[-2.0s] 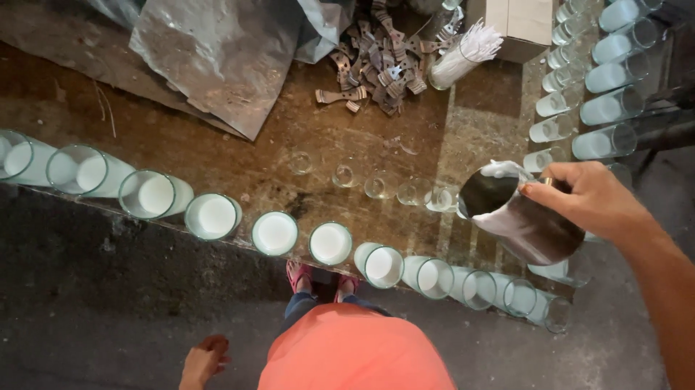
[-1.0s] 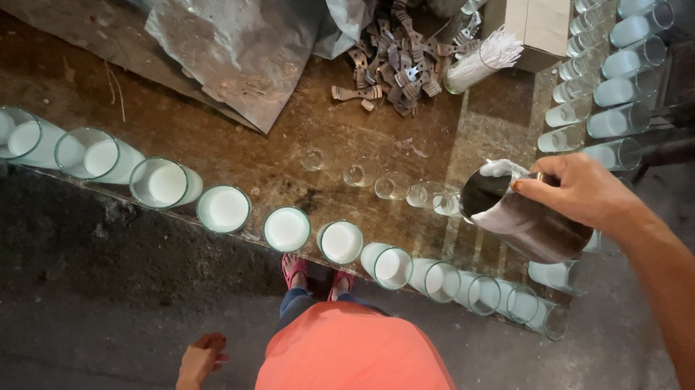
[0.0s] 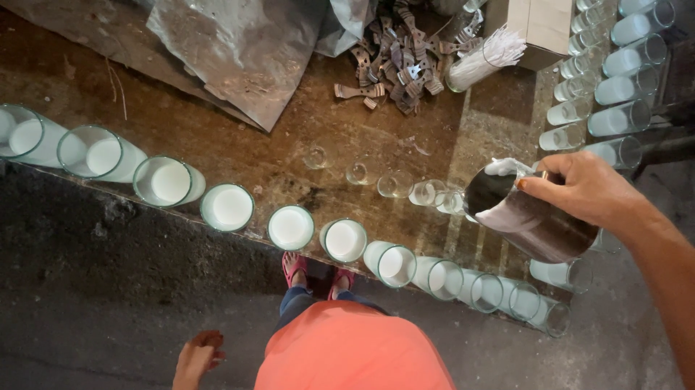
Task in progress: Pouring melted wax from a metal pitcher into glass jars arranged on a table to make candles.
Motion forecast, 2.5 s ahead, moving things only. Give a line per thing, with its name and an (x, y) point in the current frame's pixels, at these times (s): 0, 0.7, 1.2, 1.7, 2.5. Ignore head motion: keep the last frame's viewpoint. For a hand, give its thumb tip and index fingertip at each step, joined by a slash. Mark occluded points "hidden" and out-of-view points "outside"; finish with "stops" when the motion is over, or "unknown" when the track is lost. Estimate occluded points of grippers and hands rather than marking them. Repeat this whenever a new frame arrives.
metal pitcher: (530, 213) (500, 202) (485, 194) stops
left hand: (219, 338)/(218, 336) (212, 338)/(214, 339) (210, 353)/(215, 351) stops
right hand: (522, 181)/(561, 196) (503, 173)/(545, 187) (476, 165)/(506, 178) (474, 163)/(505, 173) (466, 164)/(491, 177)

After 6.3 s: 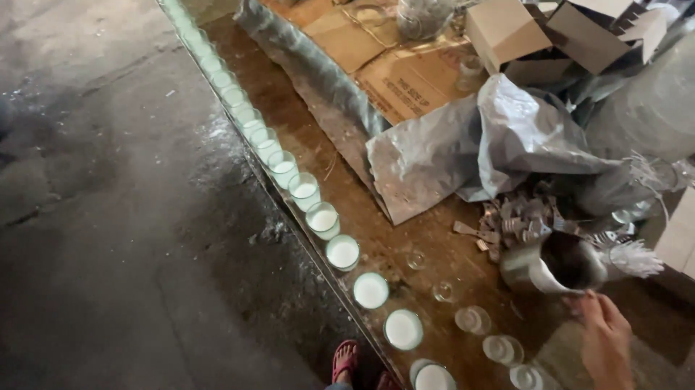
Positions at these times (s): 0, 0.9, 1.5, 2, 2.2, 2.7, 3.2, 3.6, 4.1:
small cardboard box with dividers: (673, 244) (673, 244) (673, 244) outside outside (675, 246) outside outside (627, 117)
right hand: (589, 296)/(575, 299) (648, 374)/(663, 367) outside outside (674, 260)/outside (679, 278)/(687, 285) outside outside (672, 182)/(656, 167)

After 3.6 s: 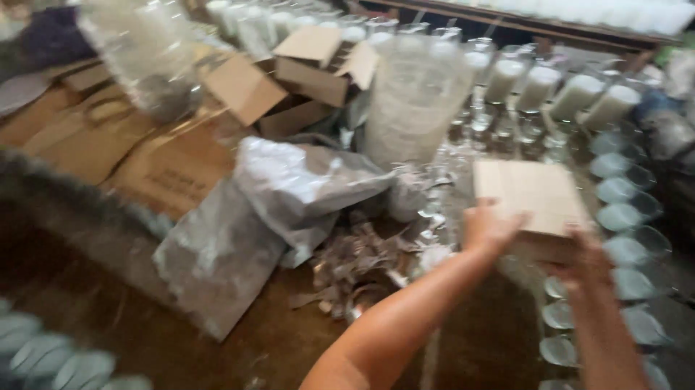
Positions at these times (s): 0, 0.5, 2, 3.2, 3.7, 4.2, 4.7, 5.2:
small cardboard box with dividers: (530, 206) (311, 161) (84, 114) (89, 108) (96, 110) (95, 106) (91, 109) (60, 93)
left hand: (526, 215)/(495, 200) (273, 182)/(291, 156) (74, 136)/(80, 143) (76, 92)/(85, 98) (81, 87)/(86, 98) (91, 98)/(96, 98) (88, 89)/(90, 93) (24, 82)/(32, 92)
right hand: (572, 232)/(570, 226) (404, 197)/(401, 177) (151, 120)/(182, 122) (113, 125)/(144, 118) (127, 123)/(146, 120) (98, 90)/(119, 78) (66, 128)/(90, 104) (65, 124)/(63, 106)

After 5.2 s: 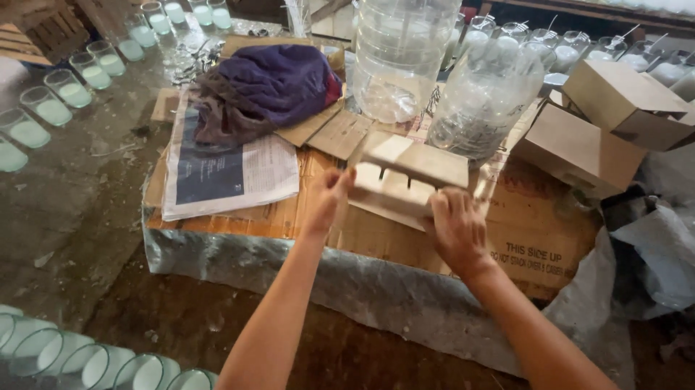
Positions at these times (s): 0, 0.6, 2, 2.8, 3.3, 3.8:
small clear glass: hidden (390, 195) (456, 257) outside outside outside
left hand: (357, 174)/(352, 182) (356, 226)/(345, 213) (454, 259)/(461, 250) outside outside outside
right hand: (416, 217)/(431, 200) (438, 215)/(438, 214) outside outside outside outside

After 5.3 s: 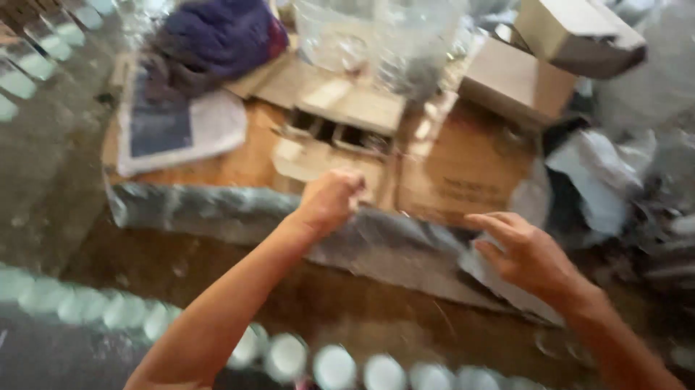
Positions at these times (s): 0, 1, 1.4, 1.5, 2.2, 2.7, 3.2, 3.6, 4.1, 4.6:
small clear glass: hidden hidden (270, 89) (274, 111) (513, 338) (523, 339) (522, 336) (519, 337) (520, 339) hidden
small clear glass: (375, 142) (372, 141) (373, 132) (370, 130) outside outside (601, 330) (619, 347) (612, 350) (504, 330)
left hand: (355, 196)/(359, 195) (308, 116)/(310, 120) (280, 83)/(273, 87) (281, 101)/(279, 102) (500, 322)/(498, 320) (512, 328)/(508, 323) (519, 329)/(513, 326) (510, 323)/(503, 322) (509, 327)/(501, 325) (459, 276)/(453, 276)
right hand: (478, 249)/(468, 225) (373, 153)/(387, 144) (374, 143)/(388, 124) (384, 131)/(402, 114) outside outside/(663, 362) (574, 341)/(601, 299) (594, 361)/(622, 321) (588, 361)/(613, 320) (499, 347)/(498, 307)

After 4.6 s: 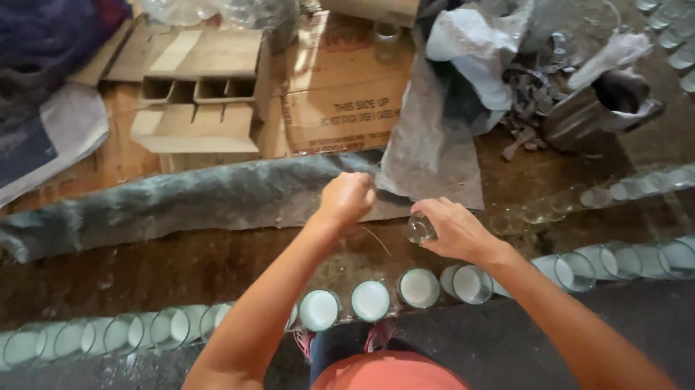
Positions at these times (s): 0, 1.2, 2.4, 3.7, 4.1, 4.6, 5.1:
small cardboard box with dividers: (203, 87) (203, 87) (203, 87) (204, 90) (181, 64) (210, 80) (210, 80)
small clear glass: (421, 227) (412, 233) (408, 238) hidden hidden hidden hidden
small clear glass: hidden hidden hidden hidden (236, 82) (216, 60) (334, 186)
left hand: (370, 193)/(368, 194) (329, 226)/(331, 217) (204, 253)/(213, 239) (156, 47)/(154, 30) (157, 39)/(167, 27) (205, 65)/(213, 69) (214, 84)/(202, 76)
right hand: (424, 244)/(415, 209) (422, 323)/(402, 271) (417, 253)/(409, 229) (257, 92)/(250, 87) (234, 78)/(238, 72) (230, 70)/(232, 65) (338, 198)/(345, 188)

